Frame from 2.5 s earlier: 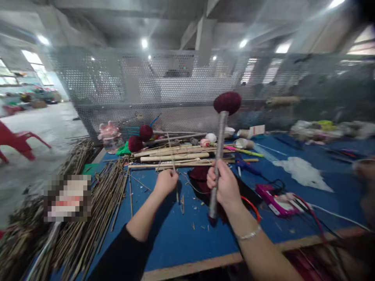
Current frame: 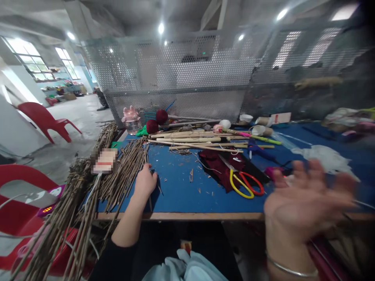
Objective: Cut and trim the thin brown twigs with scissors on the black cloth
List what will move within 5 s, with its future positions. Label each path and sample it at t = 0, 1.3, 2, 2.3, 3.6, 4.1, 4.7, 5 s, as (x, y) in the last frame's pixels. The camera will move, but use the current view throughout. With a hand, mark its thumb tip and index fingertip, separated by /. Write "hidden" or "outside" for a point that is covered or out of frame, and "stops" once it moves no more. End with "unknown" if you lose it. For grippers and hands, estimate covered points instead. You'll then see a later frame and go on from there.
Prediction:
red and yellow scissors: (239, 178) (239, 178) (239, 178) (232, 171) (236, 175) (237, 175) (255, 176) (261, 174)
maroon cloth: (223, 167) (223, 167) (223, 167) (223, 167) (221, 159) (201, 154) (228, 163) (207, 154)
pale bamboo stick: (202, 148) (207, 143) (203, 139) (203, 140) hidden hidden hidden hidden
right hand: (339, 194)/(330, 175) (197, 145)/(193, 145) (208, 137)/(209, 136) (227, 178)/(228, 176) (242, 183)/(243, 171) (247, 184)/(243, 175) (256, 180)/(260, 174) (262, 181)/(264, 176)

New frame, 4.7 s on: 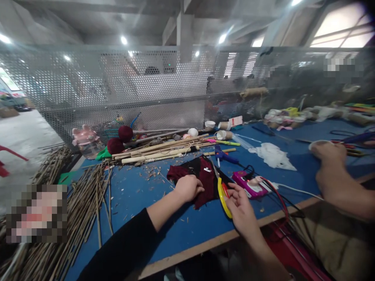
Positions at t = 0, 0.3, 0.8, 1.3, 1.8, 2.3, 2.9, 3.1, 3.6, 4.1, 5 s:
red and yellow scissors: (223, 190) (227, 187) (227, 188) (231, 187) (210, 188) (216, 200) stops
maroon cloth: (198, 176) (176, 172) (146, 165) (137, 167) stops
black cloth: (196, 169) (196, 169) (196, 169) (202, 179) (167, 199) (157, 204) (178, 191) (180, 192) (159, 204) (148, 209) (164, 201)
left hand: (206, 189)/(203, 187) (166, 159)/(167, 167) (131, 160)/(132, 161) (186, 190)/(187, 190) (137, 207)/(141, 209) (141, 196)/(145, 193) (167, 216)/(164, 198) (153, 196)/(154, 187) (138, 200)/(145, 198) (124, 202)/(126, 198) (123, 210)/(127, 194)
right hand: (224, 194)/(227, 185) (230, 193)/(230, 186) (228, 194)/(230, 187) (231, 195)/(233, 188) (214, 196)/(213, 188) (161, 212)/(165, 199) (185, 171)/(185, 173) (190, 171)/(189, 174) (140, 254)/(133, 242) (168, 198)/(177, 186) (197, 183)/(196, 172)

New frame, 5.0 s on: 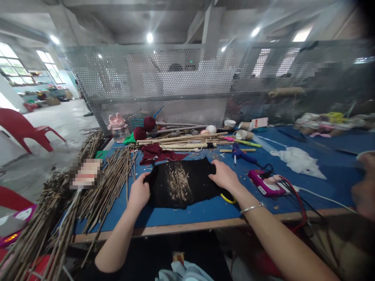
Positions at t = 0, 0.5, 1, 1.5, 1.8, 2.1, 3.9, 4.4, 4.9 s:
red and yellow scissors: (227, 197) (227, 197) (227, 197) (231, 187) (230, 183) (221, 168) (226, 173) stops
maroon cloth: (158, 154) (154, 152) (145, 152) (148, 152) stops
bundle of brown twigs: hidden hidden hidden hidden hidden hidden (32, 243) (32, 238) (87, 209)
left hand: (146, 183)/(150, 172) (151, 189)/(157, 181) (150, 185)/(156, 179) (135, 178)/(136, 178) (147, 175)/(142, 168) (166, 168)/(165, 164) (53, 197)/(50, 201) (47, 187)/(41, 200) unknown
right hand: (211, 174)/(212, 164) (168, 155)/(165, 153) (150, 152)/(146, 147) (240, 188)/(236, 185) (229, 189)/(230, 185) (228, 171)/(222, 167) (190, 166)/(189, 165) stops

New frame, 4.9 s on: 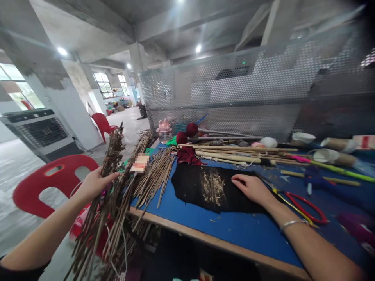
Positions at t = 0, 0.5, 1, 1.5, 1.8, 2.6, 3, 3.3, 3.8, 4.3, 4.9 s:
red and yellow scissors: (294, 203) (294, 203) (294, 203) (283, 198) (292, 200) (229, 209) (227, 204) (227, 203) (228, 199) (228, 198) (251, 216)
bundle of brown twigs: (140, 189) (181, 180) (214, 208) (207, 202) stops
right hand: (233, 180)/(231, 181) (227, 195)/(224, 194) (215, 190)/(219, 198) (286, 199)/(283, 190) (288, 196)/(287, 193) (232, 195)/(220, 212) (233, 190)/(220, 210) (233, 187)/(218, 203) (236, 180)/(220, 196) (234, 180)/(222, 198) (251, 198)/(235, 203)

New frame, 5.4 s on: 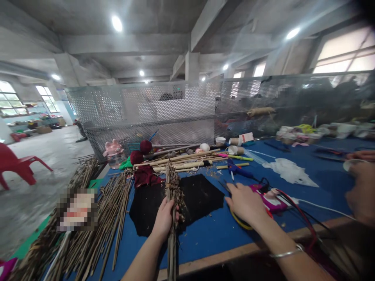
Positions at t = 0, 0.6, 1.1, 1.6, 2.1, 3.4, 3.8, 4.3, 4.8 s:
red and yellow scissors: (234, 205) (243, 204) (243, 204) (243, 204) (243, 204) (235, 204) (243, 221) (227, 239) (212, 237)
bundle of brown twigs: (173, 219) (171, 218) (170, 223) (167, 224) (162, 198) (158, 197) (161, 201) stops
left hand: (175, 197)/(175, 202) (177, 207)/(175, 193) (176, 208)/(178, 202) (173, 196)/(174, 197) (175, 195)/(174, 187) (149, 201)/(149, 199) (119, 255)/(112, 249) (112, 230)/(112, 224) (128, 208)/(122, 206)
right hand: (226, 197)/(225, 191) (167, 187)/(169, 188) (184, 182)/(186, 186) (252, 251)/(249, 243) (198, 201)/(195, 193) (237, 204)/(242, 195) (238, 228)/(237, 210) (227, 242)/(214, 234) (223, 225)/(202, 236)

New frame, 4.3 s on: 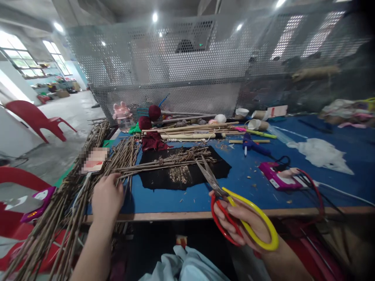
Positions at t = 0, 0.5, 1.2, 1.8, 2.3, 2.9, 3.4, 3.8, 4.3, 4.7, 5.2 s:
red and yellow scissors: (227, 203) (211, 198) (191, 187) (176, 177) (173, 175) (175, 176) (200, 185) (215, 185) (213, 185) (208, 183) (180, 178)
left hand: (121, 180)/(121, 176) (135, 165)/(130, 163) (165, 163)/(167, 162) (166, 164)/(169, 165) (166, 165)/(169, 165) (166, 166)/(169, 165) (127, 184)/(126, 183) (111, 176)/(111, 176) (130, 179)/(128, 174) (160, 164)/(161, 160) (161, 160)/(162, 162)
right hand: (225, 205)/(213, 197) (225, 191)/(200, 196) (192, 175)/(193, 201) (178, 169)/(183, 185) (176, 165)/(184, 184) (177, 167)/(186, 184) (203, 172)/(203, 194) (222, 176)/(210, 193) (220, 175)/(210, 193) (208, 170)/(202, 191) (184, 165)/(186, 190)

